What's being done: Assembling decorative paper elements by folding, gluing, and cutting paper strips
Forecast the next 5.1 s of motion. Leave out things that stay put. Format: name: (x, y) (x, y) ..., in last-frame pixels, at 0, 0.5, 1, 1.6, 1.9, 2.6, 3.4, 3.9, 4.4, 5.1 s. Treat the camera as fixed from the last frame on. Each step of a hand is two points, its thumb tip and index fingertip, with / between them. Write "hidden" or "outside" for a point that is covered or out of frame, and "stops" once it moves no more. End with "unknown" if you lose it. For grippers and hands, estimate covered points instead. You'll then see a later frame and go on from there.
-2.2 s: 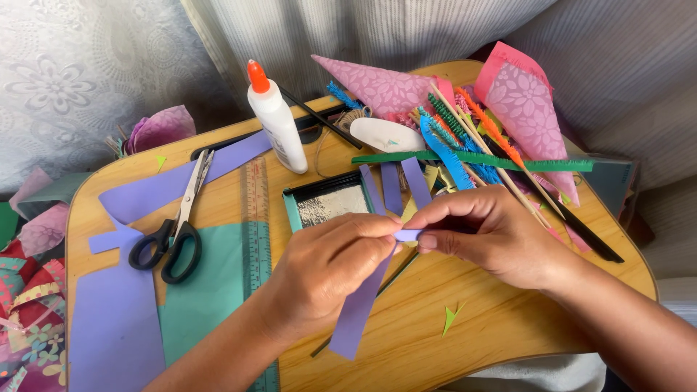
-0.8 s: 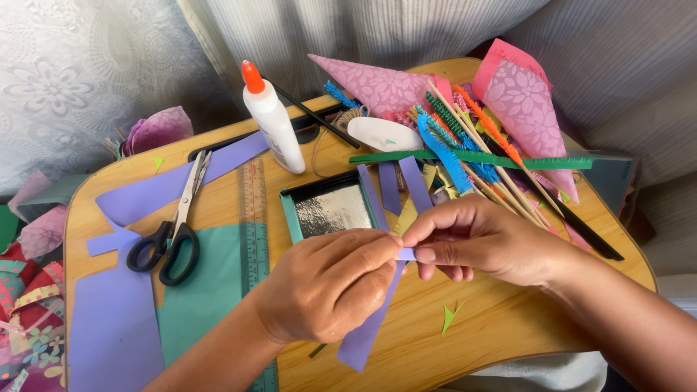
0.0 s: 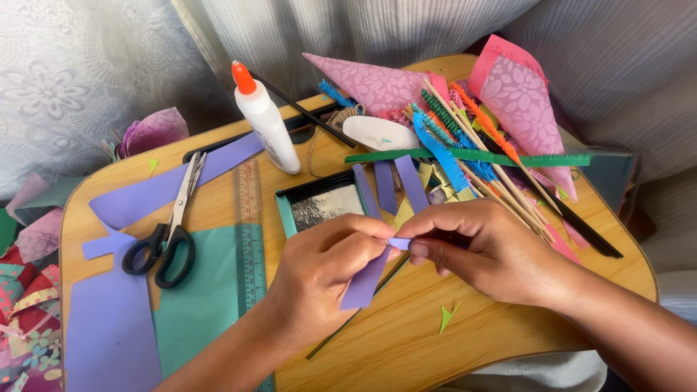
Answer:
purple folded paper strip: (392, 248) (383, 248) (397, 254) (370, 234) (367, 236) (387, 199) (389, 209) (407, 190) (438, 159) (445, 163)
black-handled scissors: (172, 229) (172, 229) (172, 229) (172, 229) (172, 229) (171, 230) (169, 230) (155, 230) (172, 251) (424, 275)
left hand: (395, 248)/(371, 259) (391, 242)/(381, 248) (397, 247)/(387, 249) (394, 237)/(386, 242) (390, 235)/(384, 245) (229, 171)/(227, 184) (163, 244)/(149, 250) (147, 248)/(158, 237) (235, 277)/(236, 250) (459, 321)/(430, 282)
right hand: (417, 245)/(396, 248) (408, 252)/(389, 250) (408, 254)/(404, 250) (401, 240)/(395, 234) (398, 246)/(384, 221) (413, 207)/(405, 204) (409, 217)/(401, 209) (422, 200)/(420, 194) (454, 169)/(452, 170) (456, 174)/(458, 171)

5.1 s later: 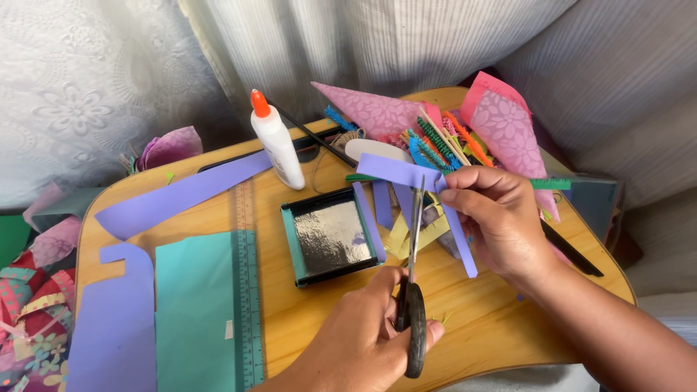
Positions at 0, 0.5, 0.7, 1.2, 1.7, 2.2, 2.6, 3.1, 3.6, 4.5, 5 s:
purple folded paper strip: (433, 183) (435, 185) (436, 185) (435, 185) (435, 181) (457, 210) (454, 214) (422, 241) (425, 244) (425, 236) (425, 246)
black-handled scissors: (412, 283) (416, 267) (416, 262) (416, 260) (419, 250) (420, 242) (297, 248) (208, 239) (211, 258) stops
white glue bottle with orange cap: (278, 145) (278, 145) (278, 145) (278, 145) (278, 145) (278, 145) (278, 145) (278, 145) (278, 145) (212, 117) (270, 121)
left hand: (443, 326)/(418, 292) (442, 308)/(426, 276) (442, 305)/(427, 273) (442, 302)/(427, 273) (447, 284)/(422, 281) (448, 273)/(430, 267) (325, 267)/(317, 223) (217, 263)/(191, 255) (267, 193)/(224, 149) (223, 106)/(215, 108) (263, 163)/(243, 113)
right hand: (443, 193)/(445, 190) (443, 197)/(447, 191) (444, 196)/(448, 188) (443, 194)/(445, 189) (440, 186)/(439, 182) (438, 182)/(439, 177) (437, 187)/(438, 181) (405, 224)/(404, 214) (403, 225)/(403, 219) (407, 216)/(403, 204) (414, 225)/(407, 215)

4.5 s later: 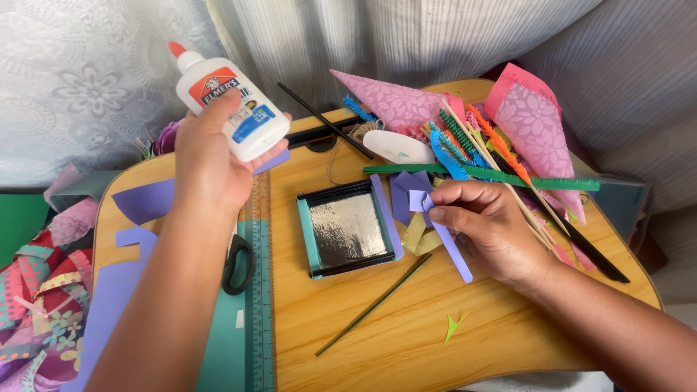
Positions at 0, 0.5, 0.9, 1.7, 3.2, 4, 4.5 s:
purple folded paper strip: (444, 235) (444, 245) (441, 254) (444, 262) (445, 263) (443, 260) (440, 254)
white glue bottle with orange cap: (230, 105) (291, 110) (302, 105) (334, 132) (340, 132) (337, 131) (346, 129)
left hand: (241, 93)/(233, 95) (284, 153)/(264, 101) (273, 93)/(283, 83) (350, 154)/(341, 138) (360, 160)/(332, 138) (369, 168)/(333, 140) (297, 142)/(323, 104)
right hand: (427, 213)/(422, 201) (433, 223)/(426, 212) (428, 233)/(419, 221) (430, 242)/(419, 236) (428, 233)/(417, 219) stops

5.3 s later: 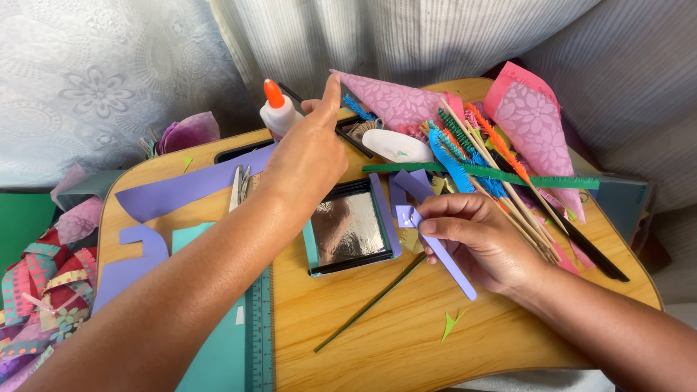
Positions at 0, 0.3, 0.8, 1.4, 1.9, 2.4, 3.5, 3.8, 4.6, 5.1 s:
purple folded paper strip: (441, 253) (441, 253) (441, 254) (435, 246) (428, 233) (431, 228) (448, 258) (446, 262) (452, 267) (433, 271)
white glue bottle with orange cap: (281, 118) (286, 116) (297, 125) stops
left hand: (289, 149)/(300, 149) (295, 147)/(307, 155) (337, 147)/(342, 146) (403, 242)/(404, 241) (434, 252)/(437, 270) (422, 249)/(444, 258) (439, 281)/(462, 306) (440, 282)/(457, 316) (439, 286)/(462, 316) (441, 279)/(440, 254)
right hand: (421, 229)/(410, 217) (422, 229)/(409, 218) (424, 231)/(415, 220) (434, 226)/(425, 216) (440, 227)/(428, 216) (447, 228)/(430, 216) (459, 268)/(445, 251) (455, 274)/(444, 262) (460, 275)/(442, 262) (472, 276)/(449, 266)

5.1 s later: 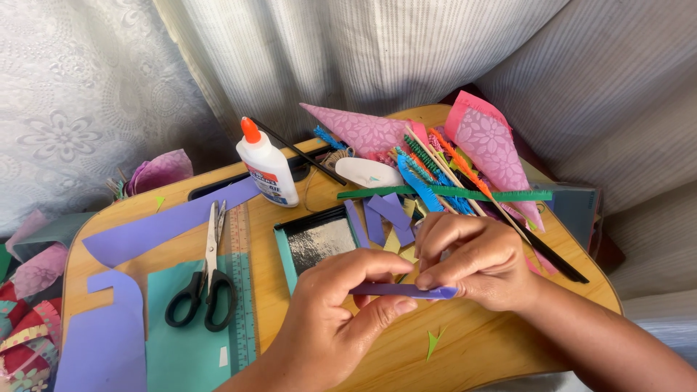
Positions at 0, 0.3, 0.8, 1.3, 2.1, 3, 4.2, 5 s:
purple folded paper strip: (407, 291) (442, 302) (422, 297) (392, 268) (383, 247) (418, 277) (424, 304) (408, 280)
left hand: (415, 298)/(412, 274) (392, 296)/(436, 284) (391, 294)/(435, 292) (378, 275)/(410, 256) (376, 261)/(399, 237) (388, 280)/(408, 268) (402, 301)/(419, 293) (394, 282)/(406, 269)
right hand: (443, 292)/(422, 285) (455, 293)/(429, 293) (441, 292)/(422, 296) (414, 277)/(408, 269) (407, 266)/(401, 245) (424, 282)/(420, 270) (442, 307)/(429, 304) (430, 285)/(420, 277)

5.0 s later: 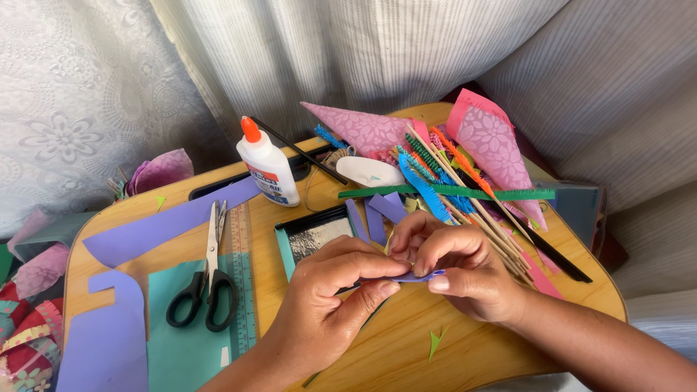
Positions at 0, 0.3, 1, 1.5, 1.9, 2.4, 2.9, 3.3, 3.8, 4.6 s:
left hand: (396, 281)/(408, 267) (399, 284)/(411, 270) (396, 276)/(409, 268) (393, 278)/(407, 269) (391, 280)/(408, 267) (388, 270)/(396, 268) (385, 267)/(397, 267) (383, 267)/(399, 266) (389, 266)/(393, 276) (385, 263)/(387, 273)
right hand: (433, 284)/(422, 276) (431, 289)/(423, 277) (423, 278)/(418, 268) (424, 281)/(420, 271) (423, 287)/(421, 275) (423, 294)/(426, 275) (419, 284)/(414, 270) (435, 251)/(408, 253) (410, 291)/(403, 289) (405, 287)/(398, 283)

